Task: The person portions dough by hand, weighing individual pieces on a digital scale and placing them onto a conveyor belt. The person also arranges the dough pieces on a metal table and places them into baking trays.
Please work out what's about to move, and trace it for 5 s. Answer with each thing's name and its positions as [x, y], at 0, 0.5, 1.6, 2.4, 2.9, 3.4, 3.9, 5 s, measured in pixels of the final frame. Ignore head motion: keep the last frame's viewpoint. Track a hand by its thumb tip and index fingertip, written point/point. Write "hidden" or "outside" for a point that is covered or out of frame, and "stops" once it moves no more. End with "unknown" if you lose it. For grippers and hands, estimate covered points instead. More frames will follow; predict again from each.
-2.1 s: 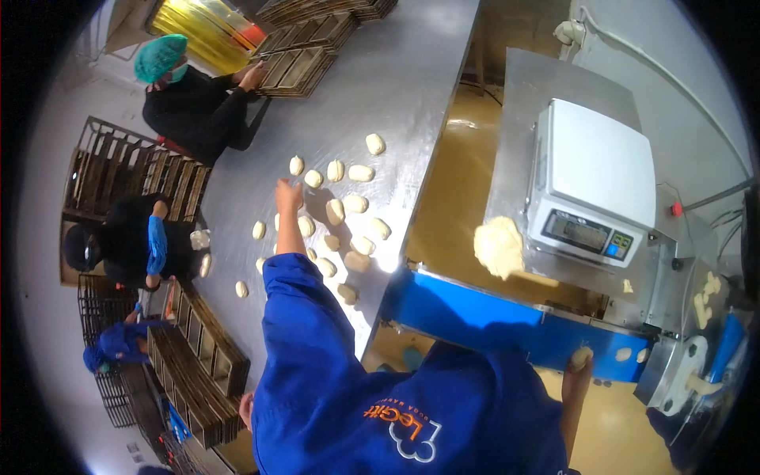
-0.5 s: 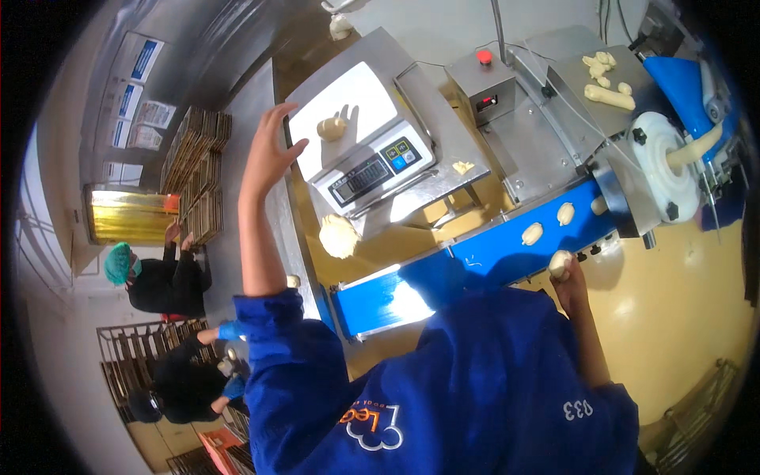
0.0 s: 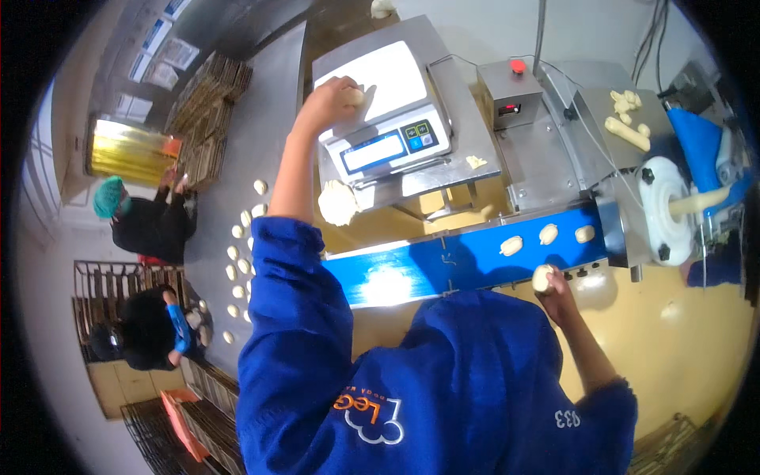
dough piece: [353, 97] [238, 352] [275, 349] [275, 349] [275, 349] [275, 349] [275, 349] hidden
dough piece: [543, 279] [534, 257] [567, 238] [486, 246] [221, 193] [222, 203] [203, 196] hidden
dough piece: [511, 246] [511, 246] [506, 241] [253, 316] [255, 338] [221, 323] [222, 279] hidden
left hand: [347, 107]/[357, 88] [249, 350]/[232, 349] [514, 245]/[502, 229] [261, 304]/[259, 304] [259, 335]/[259, 336] [219, 315]/[219, 319] [226, 266]/[210, 282] [517, 258]/[525, 245]
right hand: [551, 274]/[544, 266] [546, 250]/[534, 245] [559, 247]/[562, 234] [484, 248]/[474, 235] [229, 197]/[220, 185] [227, 201]/[221, 197] [299, 253]/[287, 251] [545, 248]/[548, 233]

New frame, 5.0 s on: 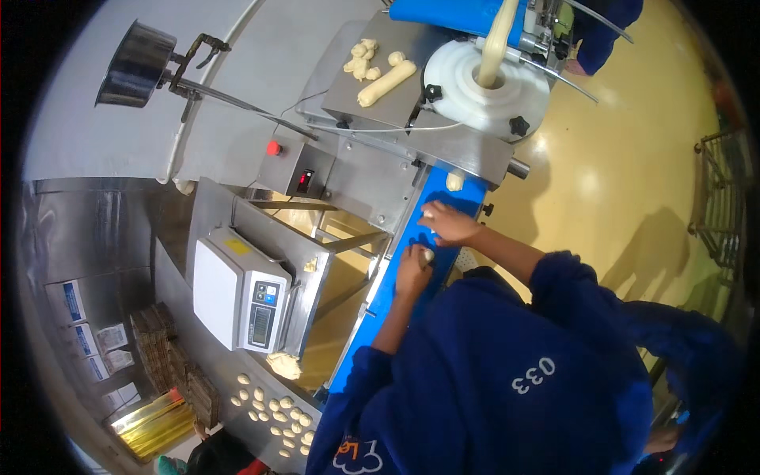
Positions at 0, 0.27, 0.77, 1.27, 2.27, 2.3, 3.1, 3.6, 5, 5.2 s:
dough piece: [426, 254] [401, 261] [449, 197] [384, 304] [320, 405] [317, 411] [365, 473] [325, 473] [277, 379] [280, 378]
dough piece: [427, 214] [436, 219] [494, 249] [217, 270] [217, 243] [217, 240] [256, 424] [303, 468] [206, 297] [206, 297]
left hand: [428, 261]/[423, 247] [401, 249]/[401, 246] [457, 206]/[444, 192] [390, 295]/[386, 291] [324, 399]/[324, 397] [320, 404]/[320, 402] [366, 471]/[372, 472] [329, 469]/[322, 465] [281, 357]/[283, 354] [283, 361]/[283, 356]
right hand: [435, 235]/[424, 223] [433, 221]/[425, 216] [493, 249]/[485, 237] [210, 285]/[191, 282] [212, 255]/[204, 241] [214, 256]/[202, 242] [260, 437]/[254, 434] [307, 474]/[297, 474] [320, 356]/[316, 354] [323, 352]/[322, 353]

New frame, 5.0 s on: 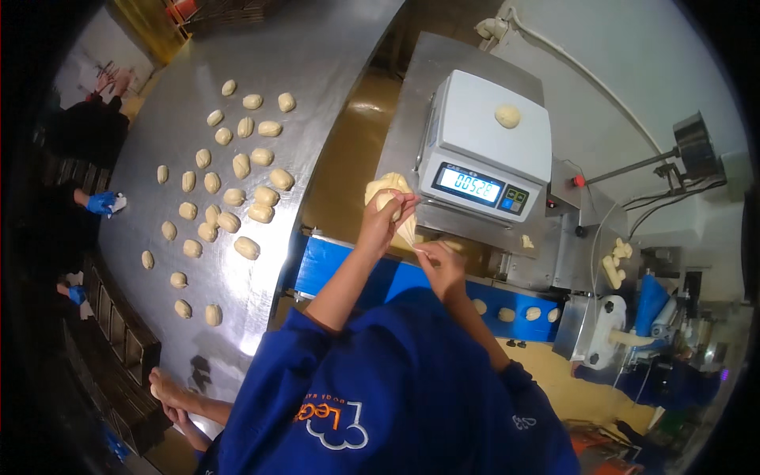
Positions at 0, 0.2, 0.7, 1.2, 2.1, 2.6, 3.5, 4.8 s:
dough piece: [387, 202] [386, 205] [382, 247] [178, 282] hidden hidden hidden hidden
dough piece: [507, 115] [507, 115] [507, 115] [507, 115] [507, 115] [506, 115] [469, 89] hidden
dough piece: hidden hidden hidden hidden [409, 292] [409, 292] [409, 292] [388, 287]
left hand: [400, 196]/[402, 196] [394, 197]/[396, 194] [371, 221]/[386, 206] [227, 270]/[188, 263] [424, 230]/[437, 206] [460, 213]/[474, 197] [457, 78]/[457, 77] [381, 293]/[394, 278]
right hand: [421, 252]/[420, 245] [454, 269]/[444, 263] [397, 256]/[392, 240] [403, 232]/[404, 220] [523, 152]/[520, 142] [508, 117]/[509, 111] [456, 293]/[454, 288] [431, 299]/[432, 284]

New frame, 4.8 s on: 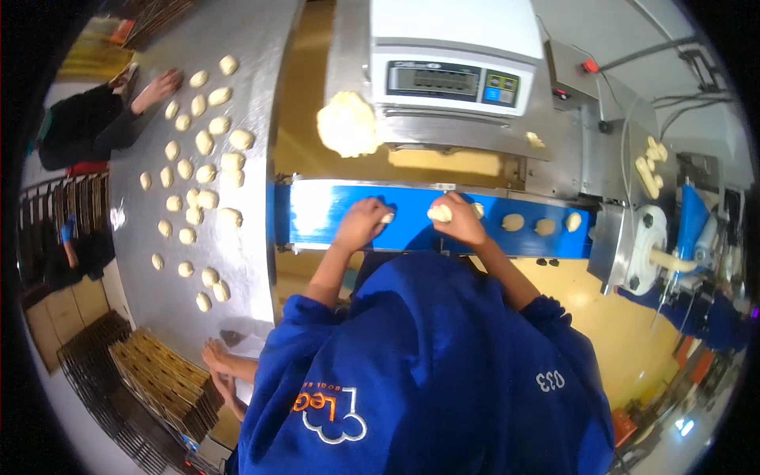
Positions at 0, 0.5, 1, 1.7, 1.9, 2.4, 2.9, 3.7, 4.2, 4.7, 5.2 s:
dough piece: [439, 214] [450, 131] outside stops
dough piece: [386, 217] [463, 210] [451, 214] [460, 214] [406, 212] [150, 306] [127, 252] hidden hidden hidden hidden
dough piece: [545, 227] [545, 227] [525, 225] [525, 224] [483, 201] [152, 146] hidden hidden hidden hidden hidden
dough piece: hidden hidden hidden hidden hidden hidden hidden [521, 222] [541, 229] [551, 226] [578, 77]
dough piece: hidden hidden hidden hidden hidden hidden hidden hidden [507, 222] [517, 229] [488, 202]
left hand: [381, 224]/[392, 205] [459, 219]/[459, 201] [454, 210]/[457, 204] [469, 225]/[470, 216] [404, 204]/[412, 189] [157, 304]/[154, 293] [128, 240]/[129, 234] [181, 159]/[144, 177] [499, 227]/[512, 210] [510, 240]/[521, 218] [498, 206]/[495, 197]
right hand: [438, 222]/[436, 204] outside [524, 230]/[526, 217] [532, 219]/[524, 208] [490, 196]/[479, 180] [165, 133]/[169, 119] [149, 134]/[141, 117] [467, 228]/[464, 202] [527, 228]/[534, 215] [548, 230]/[554, 219] [585, 70]/[560, 44]

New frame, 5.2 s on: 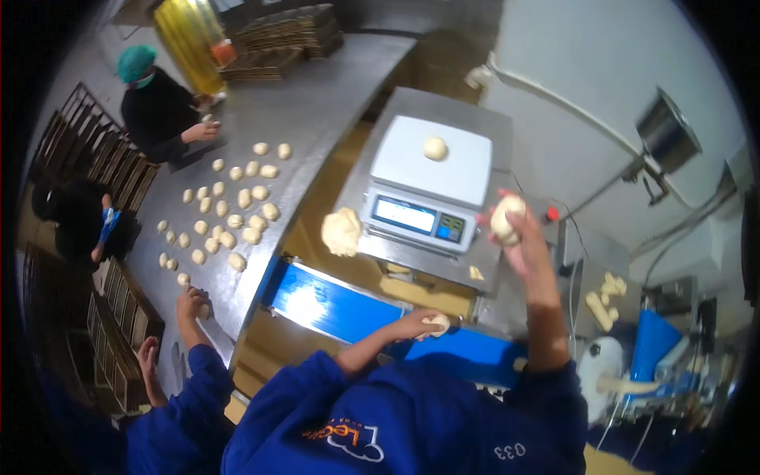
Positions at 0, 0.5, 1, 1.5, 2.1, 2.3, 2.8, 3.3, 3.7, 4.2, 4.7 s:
dough piece: [436, 148] [446, 140] [260, 100] [256, 141] hidden hidden hidden hidden hidden hidden hidden
dough piece: [508, 218] [456, 147] [284, 95] [255, 164] hidden hidden hidden hidden hidden hidden hidden
dough piece: [437, 324] [237, 251] [167, 212] [167, 207] hidden hidden hidden hidden hidden hidden hidden
dough piece: hidden hidden hidden hidden hidden [459, 332] [469, 353] [474, 336] [448, 165] stops
dough piece: hidden hidden hidden hidden hidden [499, 348] [499, 348] [514, 355] [498, 358] [490, 432] [500, 423]
dough piece: hidden hidden hidden hidden hidden hidden hidden hidden [519, 364] [514, 366] [482, 340]
left hand: [443, 328]/[445, 322] [238, 248]/[239, 244] [169, 206]/[169, 209] [172, 203]/[167, 195] [189, 184]/[180, 193] [232, 222]/[213, 218] [424, 339]/[437, 332] [475, 346]/[487, 329] [462, 180]/[489, 130] [506, 375]/[518, 363] [495, 332]/[501, 330]
right hand: [510, 212]/[501, 193] [447, 142]/[463, 133] [273, 88]/[280, 87] [252, 145]/[263, 134] [269, 201]/[265, 189] [344, 323]/[342, 314] [465, 352]/[470, 344] [496, 345]/[514, 351] [486, 350]/[490, 347] [483, 432]/[475, 420] [505, 422]/[497, 413]

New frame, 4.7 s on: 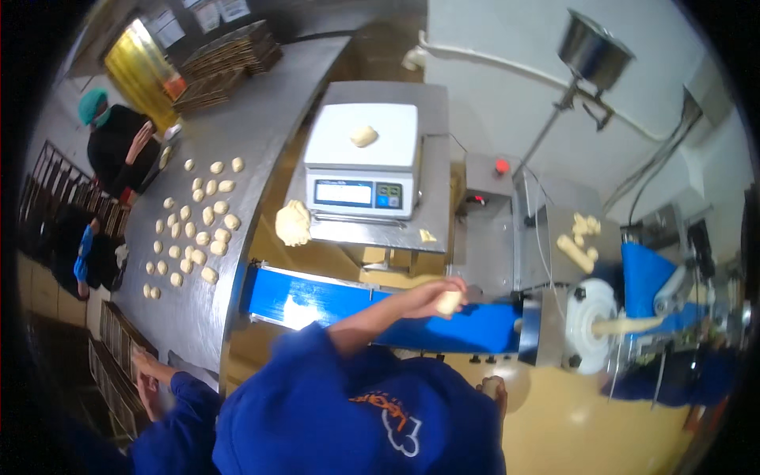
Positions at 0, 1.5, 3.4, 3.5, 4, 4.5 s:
dough piece: [363, 137] [164, 311] hidden hidden hidden hidden
dough piece: [492, 386] [185, 306] hidden hidden hidden hidden
dough piece: [448, 302] [179, 310] hidden hidden hidden hidden
dough piece: hidden hidden [448, 219] [388, 126] [372, 132] [372, 132]
dough piece: hidden hidden hidden [408, 315] [358, 346] [340, 280]
dough piece: hidden hidden [506, 326] [506, 326] [493, 324] [480, 322]
left hand: [457, 290]/[465, 287] [170, 304]/[158, 301] [439, 296]/[445, 300] [416, 297]/[421, 299] [361, 331]/[362, 330] [358, 277]/[355, 271]
right hand: [502, 386]/[492, 378] [209, 313]/[200, 303] [476, 233]/[469, 214] [421, 137]/[437, 125] [467, 327]/[465, 310] [480, 320]/[482, 310]

